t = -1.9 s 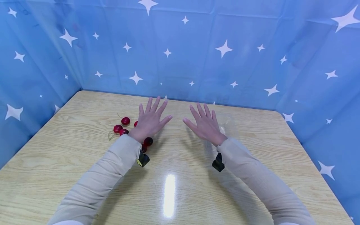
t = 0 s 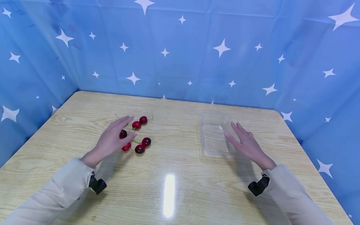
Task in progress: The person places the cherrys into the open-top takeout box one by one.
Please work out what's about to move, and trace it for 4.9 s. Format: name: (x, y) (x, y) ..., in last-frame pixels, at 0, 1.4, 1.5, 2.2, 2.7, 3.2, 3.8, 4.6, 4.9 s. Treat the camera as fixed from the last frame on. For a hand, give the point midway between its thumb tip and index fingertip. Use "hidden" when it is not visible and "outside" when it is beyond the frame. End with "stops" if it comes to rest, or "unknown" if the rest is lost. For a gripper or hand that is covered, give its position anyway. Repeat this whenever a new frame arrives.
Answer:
left hand: (139, 126) (137, 145) (137, 146) (137, 150) (137, 151) (138, 152) (137, 153) (134, 151) (133, 150)
right hand: (233, 129) (242, 140) (242, 140) stops

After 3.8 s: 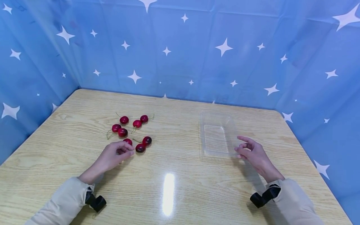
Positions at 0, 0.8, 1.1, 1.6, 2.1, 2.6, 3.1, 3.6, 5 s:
red cherry with stem: (128, 142) (128, 143) (127, 143) (128, 143) (129, 148) (128, 143) (132, 141) (138, 137) (168, 143)
left hand: (138, 152) (135, 150) (134, 149) (134, 146) (134, 142) (132, 135) (137, 134) (143, 131) (173, 137)

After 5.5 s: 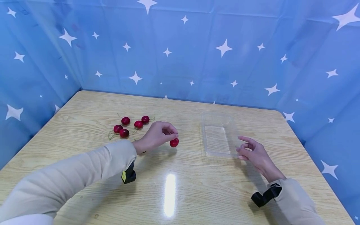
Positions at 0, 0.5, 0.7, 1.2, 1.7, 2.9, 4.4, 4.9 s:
red cherry with stem: (174, 142) (187, 135) (191, 130) (199, 119) (207, 118) (216, 131) (225, 142) (222, 142)
left hand: (182, 136) (196, 129) (199, 124) (208, 113) (217, 111) (226, 125) (236, 137) (236, 137)

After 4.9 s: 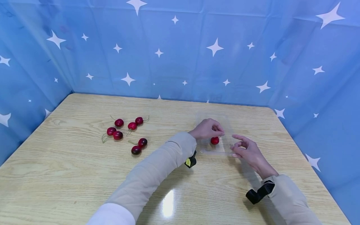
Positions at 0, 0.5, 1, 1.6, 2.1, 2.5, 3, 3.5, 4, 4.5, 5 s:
left hand: (228, 135) (227, 134) (228, 131) (217, 129) (203, 134) (186, 133) (161, 132) (145, 136) (140, 142) stops

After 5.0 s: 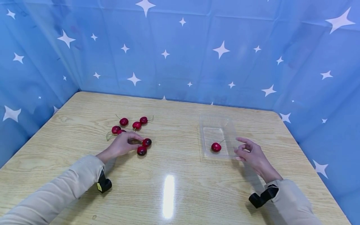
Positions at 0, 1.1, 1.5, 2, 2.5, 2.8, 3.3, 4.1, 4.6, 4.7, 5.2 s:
left hand: (145, 143) (144, 144) (144, 145) (143, 146) (144, 146) (144, 147) (145, 146) (146, 143) (146, 142) (146, 142) (150, 137)

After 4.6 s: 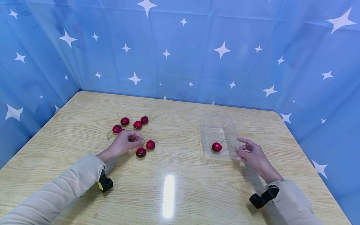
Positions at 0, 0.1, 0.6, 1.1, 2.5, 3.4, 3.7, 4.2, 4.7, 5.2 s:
dark red cherry with stem: (151, 145) (150, 144) (148, 142) (150, 140) (180, 140) (196, 121) (199, 115) (211, 119) (216, 124) (218, 129)
left hand: (147, 141) (147, 141) (151, 137) (155, 134) (188, 133) (202, 112) (207, 106) (218, 110) (223, 117) (226, 121)

